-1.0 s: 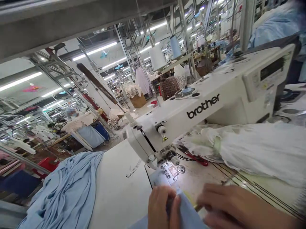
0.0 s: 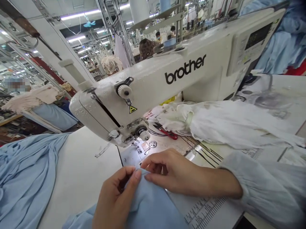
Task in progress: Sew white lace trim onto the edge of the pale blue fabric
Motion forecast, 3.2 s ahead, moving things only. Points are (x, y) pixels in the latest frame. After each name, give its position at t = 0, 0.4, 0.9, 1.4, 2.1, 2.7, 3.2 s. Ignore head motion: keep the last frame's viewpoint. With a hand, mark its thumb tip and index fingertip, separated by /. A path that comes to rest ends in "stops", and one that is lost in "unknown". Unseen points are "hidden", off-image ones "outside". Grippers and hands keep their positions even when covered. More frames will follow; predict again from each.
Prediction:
pale blue fabric piece: (146, 209) (140, 212) (142, 211) (145, 209) (147, 198) (141, 185) (141, 184)
left hand: (144, 170)/(142, 176) (139, 168)/(142, 171) (137, 165)/(139, 170) (142, 165)/(140, 170) (136, 162)/(135, 162) (133, 163)/(137, 155) (134, 156)/(135, 150)
right hand: (148, 179)/(142, 176) (151, 183)/(138, 172) (140, 175)/(146, 185) (149, 179)/(144, 172) (153, 176)/(155, 178) (150, 175)/(151, 174) (146, 174)/(148, 168)

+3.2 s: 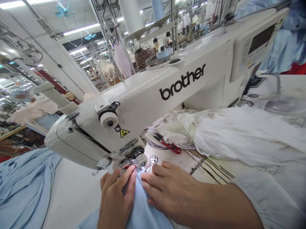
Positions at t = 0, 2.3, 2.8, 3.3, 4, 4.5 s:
pale blue fabric piece: (141, 213) hidden hidden (141, 225) stops
white lace trim strip: hidden (224, 110) (252, 71) hidden (177, 214) (173, 197)
right hand: (147, 200)/(149, 191) (242, 106)/(239, 102) outside/(293, 6) unknown

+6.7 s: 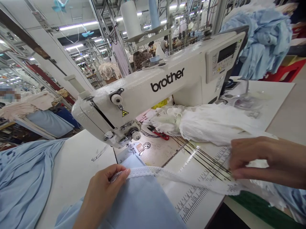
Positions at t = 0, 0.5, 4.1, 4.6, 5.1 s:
pale blue fabric piece: (135, 204) (135, 204) hidden (123, 162) (136, 193)
white lace trim strip: (182, 180) (162, 175) hidden hidden (148, 171)
left hand: (131, 167)/(127, 178) (140, 171)/(133, 186) unknown
right hand: (219, 174)/(227, 183) (154, 178)/(168, 186) unknown

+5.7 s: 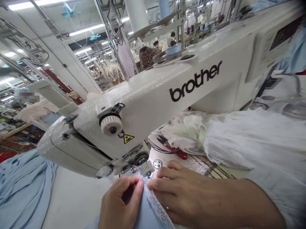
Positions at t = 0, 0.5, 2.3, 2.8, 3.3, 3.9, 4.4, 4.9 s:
pale blue fabric piece: (145, 216) (144, 217) (146, 197) (146, 199) (144, 205) (141, 208) (140, 210) (139, 210)
white lace trim strip: (157, 206) (157, 205) (152, 197) (152, 200) (151, 202) (150, 201) (150, 202) (149, 204)
right hand: (162, 213)/(161, 205) (161, 211)/(160, 205) (167, 205)/(157, 202) (170, 206)/(156, 197) (164, 203)/(152, 198) (162, 204)/(149, 195) (161, 206)/(146, 193) (169, 207)/(149, 191)

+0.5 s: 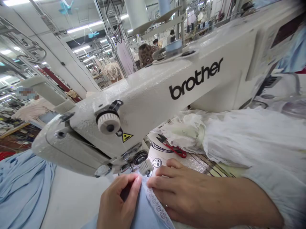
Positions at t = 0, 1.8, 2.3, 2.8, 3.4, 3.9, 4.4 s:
pale blue fabric piece: (143, 215) (145, 195) (145, 198) (143, 203) (140, 206) (139, 208) (138, 208)
white lace trim strip: (156, 204) (151, 195) (151, 198) (150, 200) (149, 199) (149, 200) (148, 202)
right hand: (159, 209)/(159, 203) (166, 203)/(156, 200) (168, 204)/(154, 195) (163, 201)/(151, 196) (161, 202)/(148, 193) (160, 204)/(145, 191) (168, 205)/(148, 189)

